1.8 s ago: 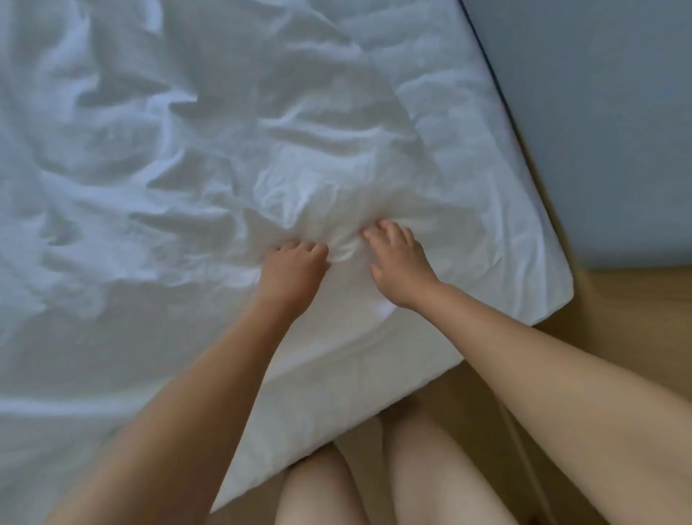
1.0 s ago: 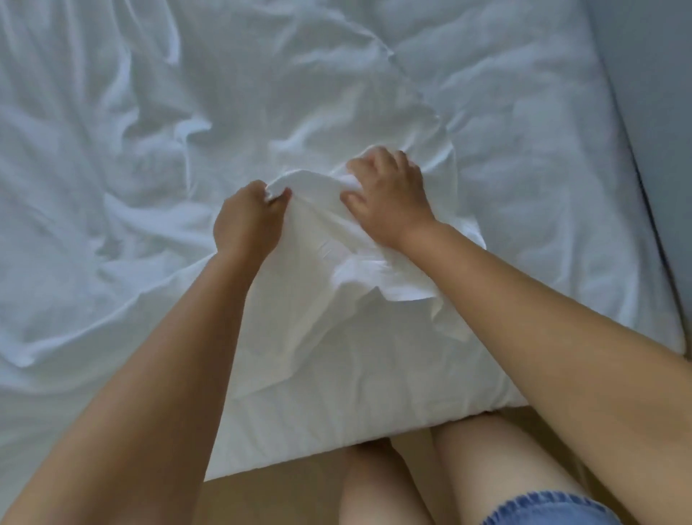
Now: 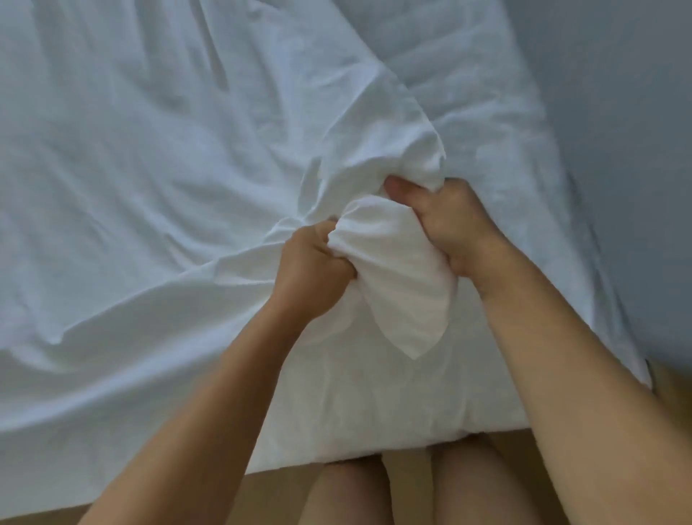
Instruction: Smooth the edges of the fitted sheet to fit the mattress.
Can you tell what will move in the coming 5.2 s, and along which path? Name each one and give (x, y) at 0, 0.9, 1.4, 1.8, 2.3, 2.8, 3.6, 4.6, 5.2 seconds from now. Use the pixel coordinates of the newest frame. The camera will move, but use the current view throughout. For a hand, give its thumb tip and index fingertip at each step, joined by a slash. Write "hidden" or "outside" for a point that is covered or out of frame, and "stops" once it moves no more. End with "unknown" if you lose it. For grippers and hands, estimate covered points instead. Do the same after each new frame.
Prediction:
white bed sheet: (195, 173) (402, 326) (409, 309) (404, 315) (387, 302) (334, 197) outside (379, 206) (402, 313)
left hand: (346, 264)/(358, 247) (542, 414)/(524, 383) (532, 344)/(524, 336) (504, 360)/(469, 344) (518, 293)/(495, 298) (442, 110)/(417, 151) outside (575, 307)/(528, 250) (569, 459)/(575, 368)
right hand: (380, 180)/(383, 191) (657, 393)/(643, 395) (646, 360)/(624, 361) (557, 366)/(600, 326) (585, 338)/(613, 296) (483, 126)/(490, 118) (430, 14)/(423, 21) (550, 192)/(575, 166) (656, 414)/(661, 431)

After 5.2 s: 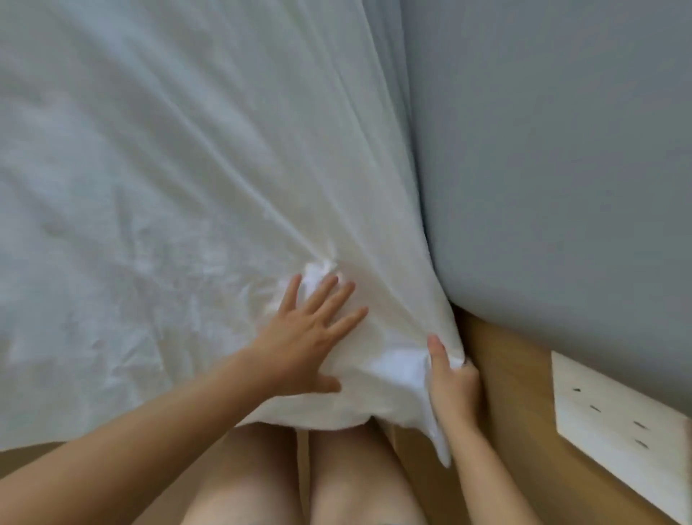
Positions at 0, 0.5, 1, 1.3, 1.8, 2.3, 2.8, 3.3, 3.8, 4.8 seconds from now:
white bed sheet: (205, 217) (113, 277) outside outside (83, 359) outside outside outside outside outside
left hand: (345, 370)/(364, 285) (102, 399)/(124, 403) (42, 464)/(65, 464) (40, 454)/(59, 425) (79, 452)/(100, 445) outside outside outside outside outside
right hand: (428, 332)/(433, 347) (284, 364)/(293, 308) (186, 383)/(191, 327) (246, 378)/(273, 382) (279, 382)/(284, 391) (79, 424)/(92, 410) outside outside outside outside

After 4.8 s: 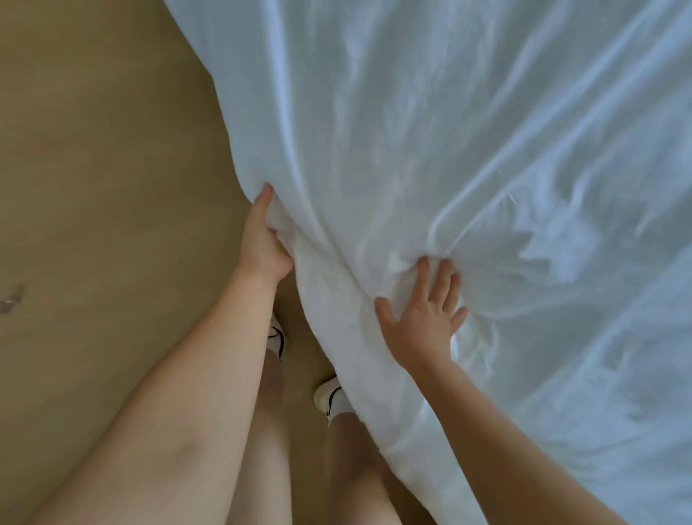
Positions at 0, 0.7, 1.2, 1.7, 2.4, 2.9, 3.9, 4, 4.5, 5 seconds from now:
white bed sheet: (476, 217) (405, 60) outside outside outside outside (482, 203) stops
left hand: (276, 187)/(296, 183) (221, 93)/(240, 90) (217, 2)/outside outside outside outside outside unknown
right hand: (379, 295)/(427, 253) (317, 141)/(348, 73) outside outside outside outside outside outside unknown

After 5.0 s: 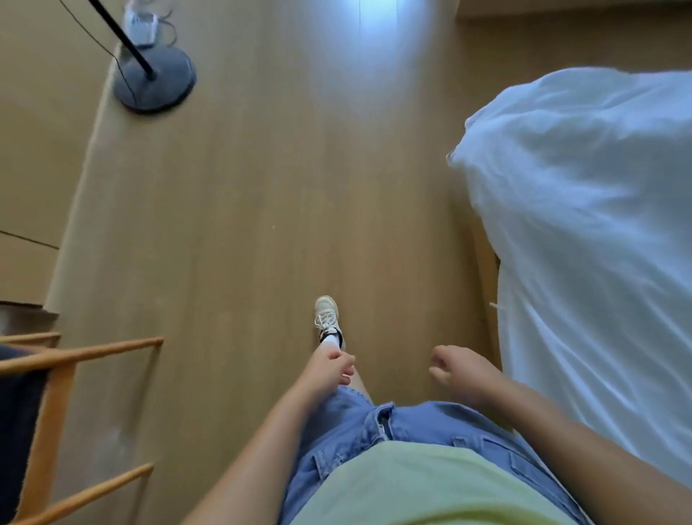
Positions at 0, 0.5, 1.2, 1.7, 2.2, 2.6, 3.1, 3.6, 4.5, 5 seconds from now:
white bed sheet: (595, 238) (595, 238) (595, 238) (595, 238) (595, 238) (595, 238) outside outside outside outside
left hand: (351, 359)/(351, 365) (347, 108)/(348, 107) outside outside outside outside outside outside outside outside
right hand: (431, 365)/(433, 369) (434, 135)/(431, 142) outside outside outside outside outside outside outside outside

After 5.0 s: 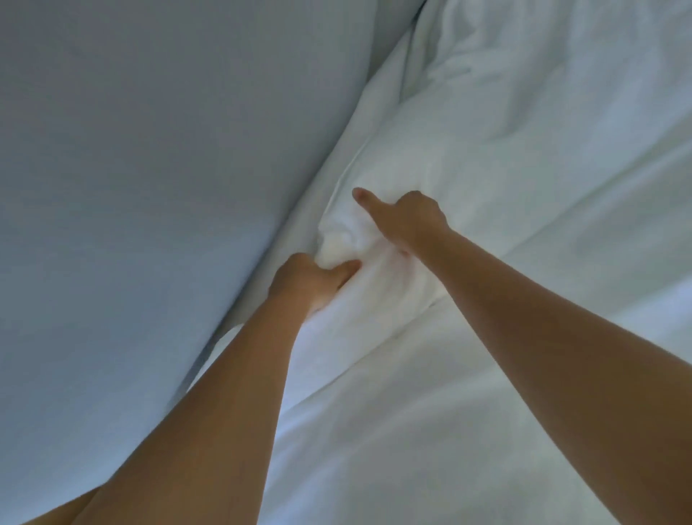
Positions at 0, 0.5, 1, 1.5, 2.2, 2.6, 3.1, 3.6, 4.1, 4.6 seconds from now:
white bed sheet: (497, 271) (509, 140) (511, 92) (512, 49) (497, 118) (506, 138) (518, 167) (489, 266) (502, 341) (507, 373)
left hand: (359, 258)/(322, 270) (305, 227)/(301, 223) (379, 114)/(362, 109) (414, 6)/outside (434, 149)/(413, 137) (440, 183)/(433, 188) (409, 227)/(357, 196) (364, 308)/(329, 294) (505, 515)/(440, 474) outside
right hand: (354, 190)/(393, 225) (329, 196)/(330, 214) (421, 58)/(440, 88) outside/(456, 7) (428, 139)/(425, 123) (461, 195)/(461, 197) (458, 269)/(463, 233) (430, 326)/(437, 319) (456, 417)/(457, 414) (511, 480)/(509, 470)

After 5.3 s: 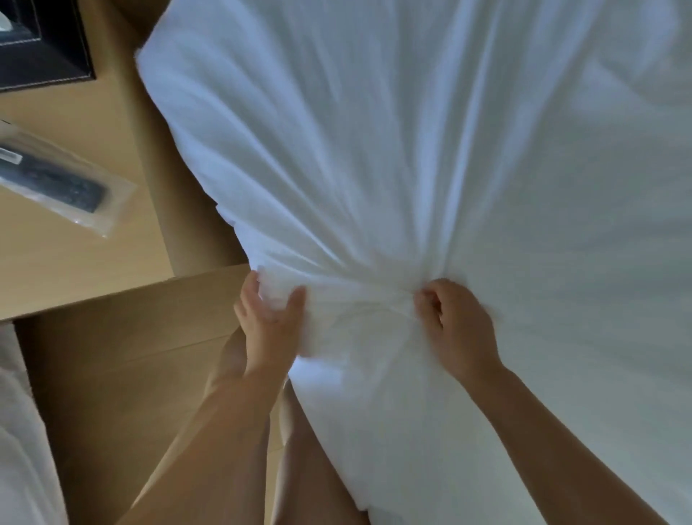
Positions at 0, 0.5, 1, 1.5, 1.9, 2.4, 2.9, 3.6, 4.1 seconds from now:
white bed sheet: (454, 217) (451, 291) (433, 392) (450, 469) (451, 471) outside outside outside outside
left hand: (309, 287)/(276, 272) (266, 377)/(252, 399) (282, 417)/(300, 423) (317, 439)/(338, 457) (295, 453)/(311, 454) outside (313, 524)/outside outside outside
right hand: (417, 295)/(423, 297) (369, 455)/(386, 452) (349, 486)/(352, 489) (379, 507)/(391, 507) outside outside outside outside outside

